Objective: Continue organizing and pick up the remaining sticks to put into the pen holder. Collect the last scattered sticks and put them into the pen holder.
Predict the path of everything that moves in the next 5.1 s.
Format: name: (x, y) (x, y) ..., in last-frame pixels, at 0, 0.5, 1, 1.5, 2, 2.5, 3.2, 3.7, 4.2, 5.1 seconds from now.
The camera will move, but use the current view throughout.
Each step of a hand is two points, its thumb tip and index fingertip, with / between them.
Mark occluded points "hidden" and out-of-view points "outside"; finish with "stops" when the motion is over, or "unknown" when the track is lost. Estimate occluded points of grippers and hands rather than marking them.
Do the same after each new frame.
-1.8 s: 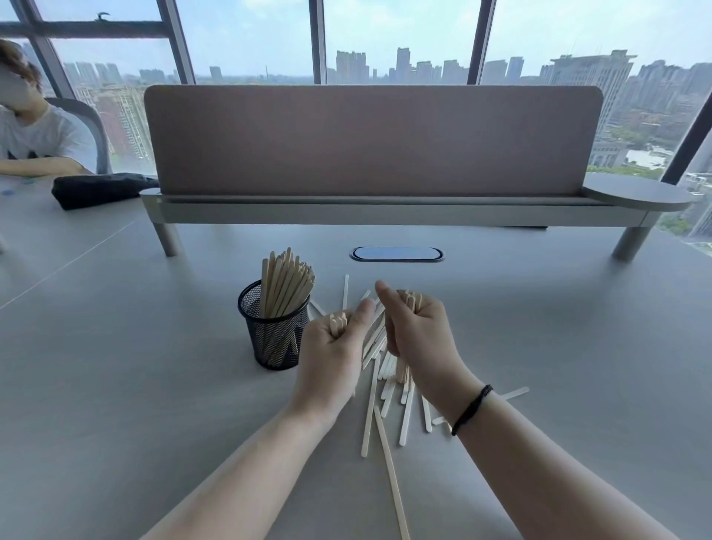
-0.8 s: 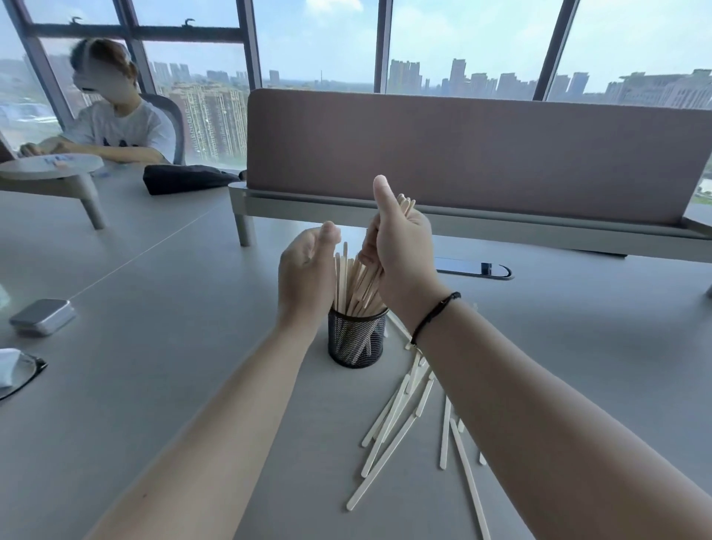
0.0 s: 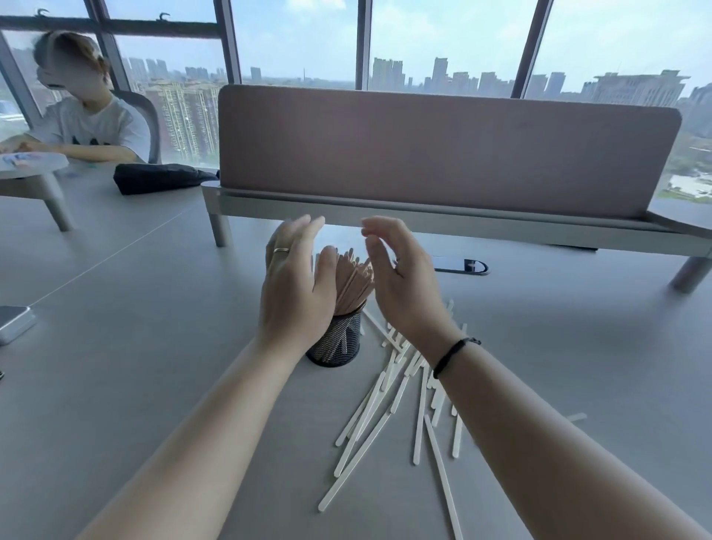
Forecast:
bunch of wooden sticks: (412, 362) (412, 362) (447, 361) (455, 375) (473, 376) (470, 384) (470, 388) (480, 382) (473, 374) (492, 378)
small bunch of wooden sticks: hidden hidden hidden hidden hidden hidden hidden hidden (407, 375) (393, 367)
left hand: (324, 247)/(319, 225) (443, 361)/(406, 317) (432, 315)/(372, 295) (452, 362)/(441, 327) (474, 425)/(451, 341) (438, 478)/(455, 348) (406, 390)/(429, 346) (454, 432)/(440, 338) (430, 392)/(430, 330) (426, 383)/(384, 361)
right hand: (374, 240)/(362, 226) (459, 340)/(469, 321) (449, 335)/(453, 321) (450, 332)/(456, 315) (478, 317)/(481, 311) (447, 351)/(445, 323) (429, 360)/(442, 350) (428, 338)/(447, 346) (438, 402)/(447, 340) (429, 389)/(464, 369)

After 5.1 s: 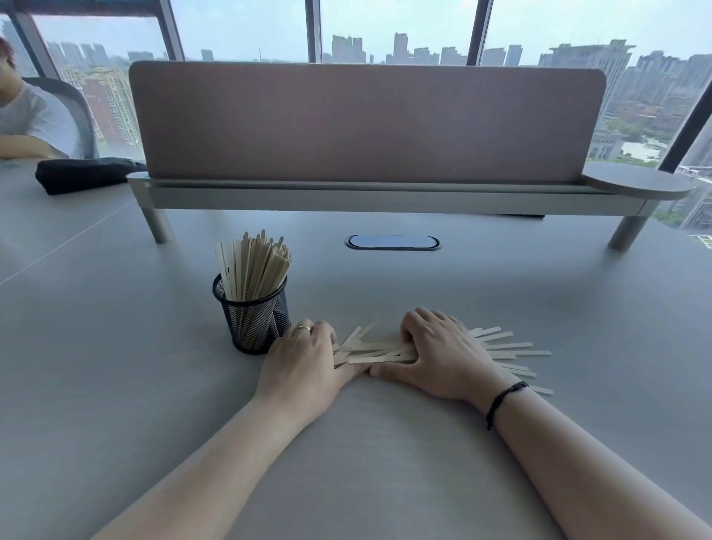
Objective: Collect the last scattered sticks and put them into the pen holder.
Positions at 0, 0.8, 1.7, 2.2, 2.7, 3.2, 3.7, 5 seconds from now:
bunch of wooden sticks: (428, 352) (438, 352) (427, 346) (400, 312) (387, 254) (387, 298) (387, 327) (360, 333)
small bunch of wooden sticks: (338, 351) (341, 335) (333, 333) (328, 332) (333, 336) (331, 337) (327, 325) (212, 249)
left hand: (370, 363)/(331, 346) (342, 339)/(314, 340) (316, 363)/(317, 360) (314, 387)/(314, 383) (308, 355)/(312, 351) (309, 365)/(309, 364) (343, 320)/(321, 324) (218, 189)/(193, 243)
right hand: (373, 369)/(410, 344) (377, 347)/(424, 347) (371, 354)/(433, 344) (365, 320)/(429, 321) (342, 231)/(384, 279) (347, 290)/(382, 328) (355, 279)/(375, 315) (331, 276)/(362, 322)

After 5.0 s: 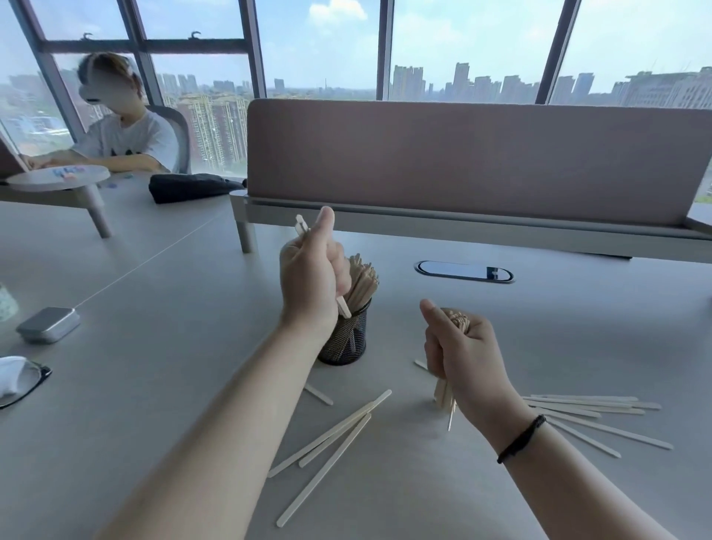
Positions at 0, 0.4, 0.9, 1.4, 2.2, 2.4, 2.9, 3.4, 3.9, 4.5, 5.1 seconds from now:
bunch of wooden sticks: (451, 362) (407, 308) (342, 271) hidden hidden hidden hidden hidden hidden hidden hidden
small bunch of wooden sticks: (323, 267) (339, 282) hidden hidden hidden hidden hidden hidden hidden hidden hidden
bunch of wooden sticks: (567, 410) (567, 410) (567, 410) (567, 410) (567, 410) (567, 410) (567, 410) (547, 405) (543, 400) (527, 401) (498, 397)
left hand: (333, 214)/(308, 260) (330, 240)/(331, 255) (318, 250)/(328, 234) (312, 245)/(333, 242) (385, 296)/(376, 333) (407, 319)/(395, 349) (421, 368)/(413, 364) (418, 392)/(424, 359) (439, 396)/(444, 386) (482, 416)/(461, 363) (441, 409)/(457, 392)
right hand: (423, 302)/(454, 351) (398, 229)/(427, 281) (324, 209)/(332, 226) (328, 275)/(326, 255) (347, 415)/(341, 386) (300, 448)/(299, 409) (391, 401)/(393, 409) (478, 403)/(481, 348) (472, 396)/(459, 365) (479, 415)/(479, 335) (478, 414)/(478, 345)

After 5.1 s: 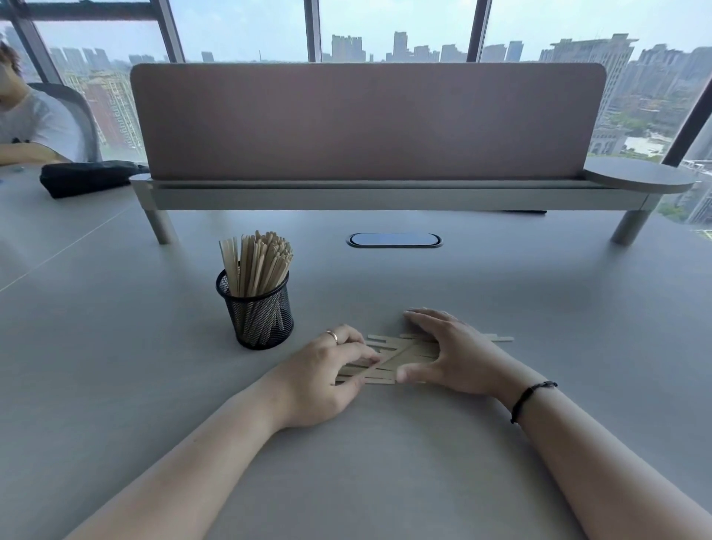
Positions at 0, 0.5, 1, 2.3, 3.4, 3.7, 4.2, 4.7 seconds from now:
bunch of wooden sticks: (395, 357) (401, 358) (381, 357) (360, 345) (367, 348) (374, 347) (378, 342) (380, 349)
left hand: (365, 377)/(381, 358) (382, 380)/(364, 322) (393, 378)/(372, 310) (356, 351)/(359, 348) (364, 355)/(361, 346) (342, 351)/(350, 351) (338, 353)/(358, 328) (332, 336)/(342, 327)
right hand: (395, 376)/(403, 310) (441, 299)/(434, 318) (372, 293)/(362, 318) (358, 364)/(367, 346) (360, 366)/(369, 318) (360, 366)/(375, 300) (363, 369)/(378, 293) (361, 366)/(371, 302)

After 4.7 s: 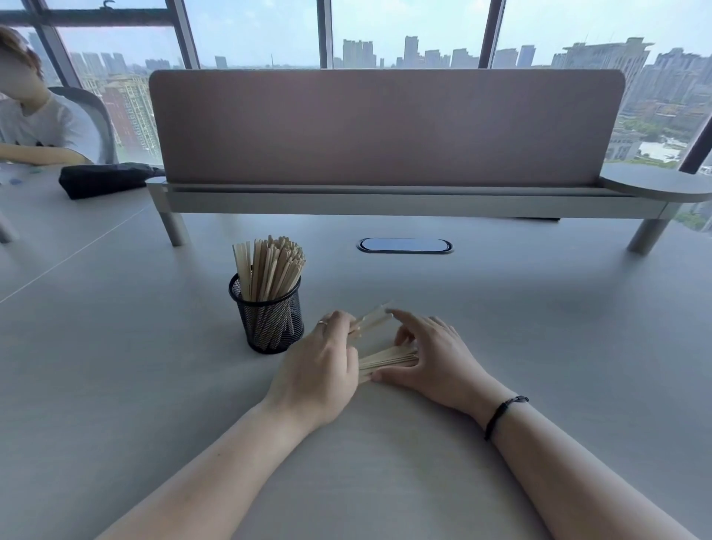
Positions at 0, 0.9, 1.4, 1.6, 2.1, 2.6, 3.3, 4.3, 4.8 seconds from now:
bunch of wooden sticks: (394, 359) (365, 357) (419, 303) (422, 299) (424, 301) (424, 300) (432, 301) (404, 349) (332, 325)
small bunch of wooden sticks: (358, 326) (301, 309) (372, 368) (377, 380) (388, 393) (384, 379) (350, 316) (317, 323) (224, 256)
left hand: (343, 343)/(352, 334) (316, 300)/(302, 332) (380, 374)/(388, 355) (388, 380)/(397, 369) (368, 376)/(381, 376) (370, 377)/(380, 373) (370, 308)/(354, 331) (356, 302)/(322, 350) (160, 149)/(194, 227)
right hand: (371, 373)/(382, 308) (370, 359)/(382, 361) (412, 307)/(426, 326) (417, 305)/(418, 323) (408, 305)/(414, 328) (411, 303)/(405, 322) (416, 297)/(432, 330) (369, 289)/(413, 327) (312, 228)/(355, 281)

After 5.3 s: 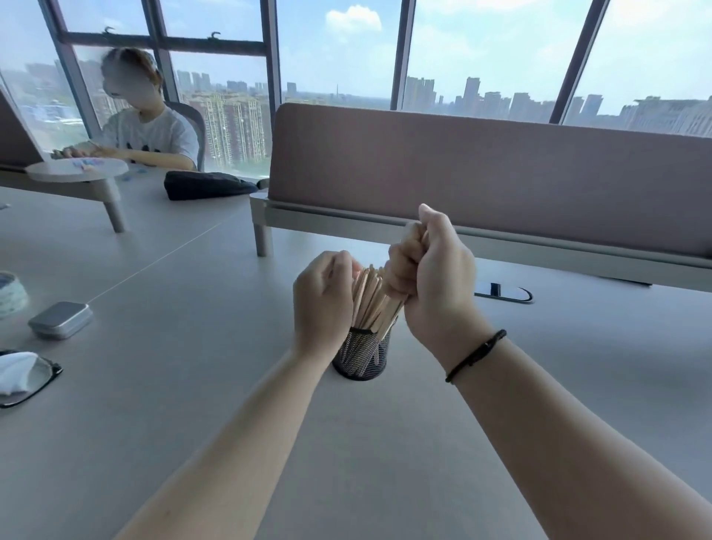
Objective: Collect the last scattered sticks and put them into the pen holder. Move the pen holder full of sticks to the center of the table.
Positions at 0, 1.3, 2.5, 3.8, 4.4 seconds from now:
black mesh pen holder: (362, 350) (365, 345) (387, 341) (386, 282) (388, 269)
left hand: (338, 260)/(357, 278) (392, 343)/(364, 305) (384, 368)/(373, 335) (398, 307)/(365, 270) (394, 292)/(367, 257)
right hand: (416, 217)/(432, 256) (349, 289)/(348, 255) (419, 356)/(408, 331) (398, 338)/(415, 305) (398, 328)/(406, 304)

